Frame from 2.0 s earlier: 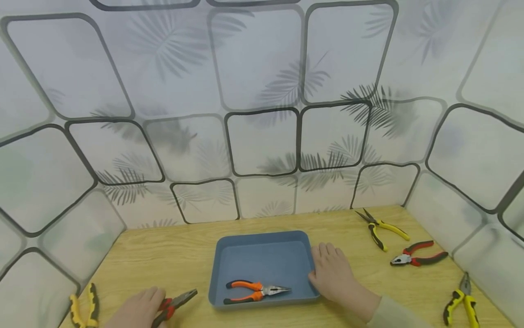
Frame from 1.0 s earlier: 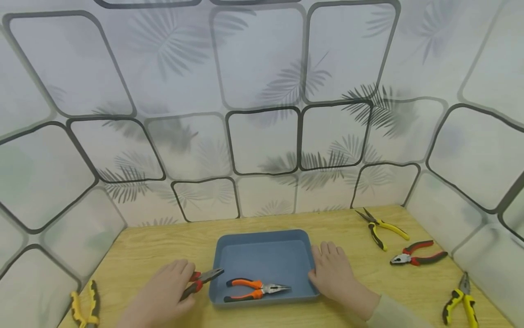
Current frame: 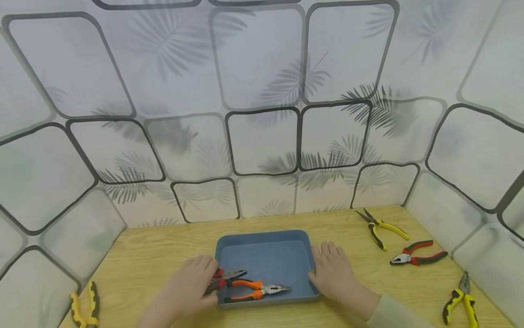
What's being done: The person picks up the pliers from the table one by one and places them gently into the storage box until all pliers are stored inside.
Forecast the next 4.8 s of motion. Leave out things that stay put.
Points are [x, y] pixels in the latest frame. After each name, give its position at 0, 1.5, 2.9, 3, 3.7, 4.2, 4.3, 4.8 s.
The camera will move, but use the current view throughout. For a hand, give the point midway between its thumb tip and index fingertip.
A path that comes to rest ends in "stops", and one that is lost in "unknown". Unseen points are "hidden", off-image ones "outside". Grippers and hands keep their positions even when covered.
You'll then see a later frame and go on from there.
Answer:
red and black combination pliers: [221, 279] [250, 269] [259, 270] stops
left hand: [216, 281] [243, 272] [257, 270] [258, 270] [259, 269] [254, 267] [253, 267] [246, 264]

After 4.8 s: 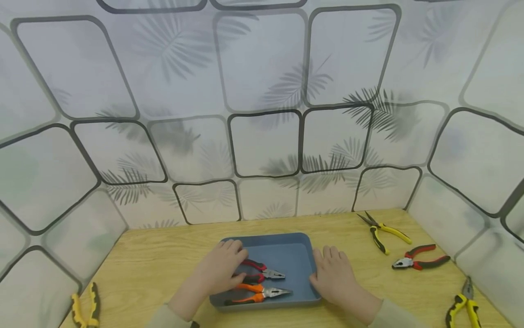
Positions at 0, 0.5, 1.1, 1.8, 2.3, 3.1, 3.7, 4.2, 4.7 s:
left hand: [246, 266] [234, 262] [224, 263] [214, 263] [204, 264] [177, 273] [156, 275] [144, 279] [135, 284]

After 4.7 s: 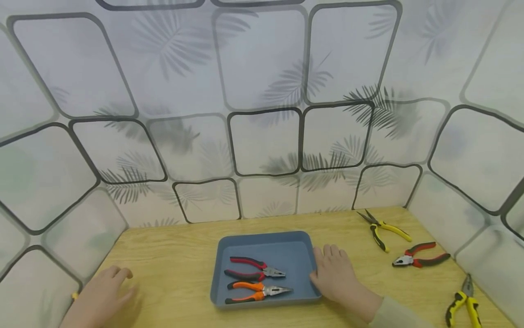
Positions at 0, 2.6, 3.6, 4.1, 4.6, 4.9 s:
yellow and black ridged-handle pliers: [75, 297] hidden hidden hidden [109, 292] [114, 288]

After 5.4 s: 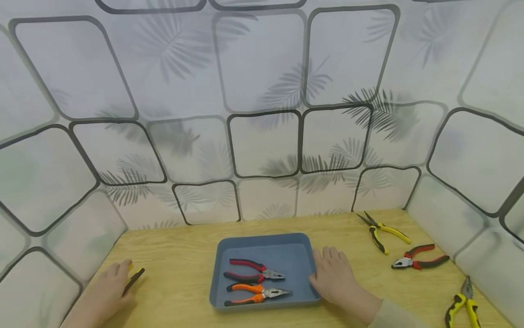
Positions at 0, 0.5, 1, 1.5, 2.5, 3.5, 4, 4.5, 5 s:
yellow and black ridged-handle pliers: [126, 286] [138, 276] [153, 271] [171, 270] [193, 266] [214, 263] [226, 263] [236, 262] [247, 261]
left hand: [131, 276] [142, 270] [158, 265] [179, 261] [202, 254] [224, 254] [235, 257] [245, 256] [257, 254]

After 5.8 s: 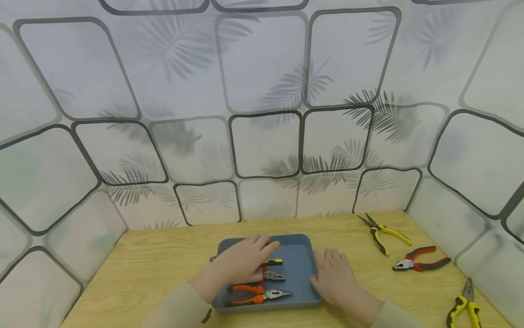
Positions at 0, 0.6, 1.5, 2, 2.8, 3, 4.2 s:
left hand: [273, 257] [274, 256] [267, 255] [264, 255] [259, 248] [257, 247] [238, 244]

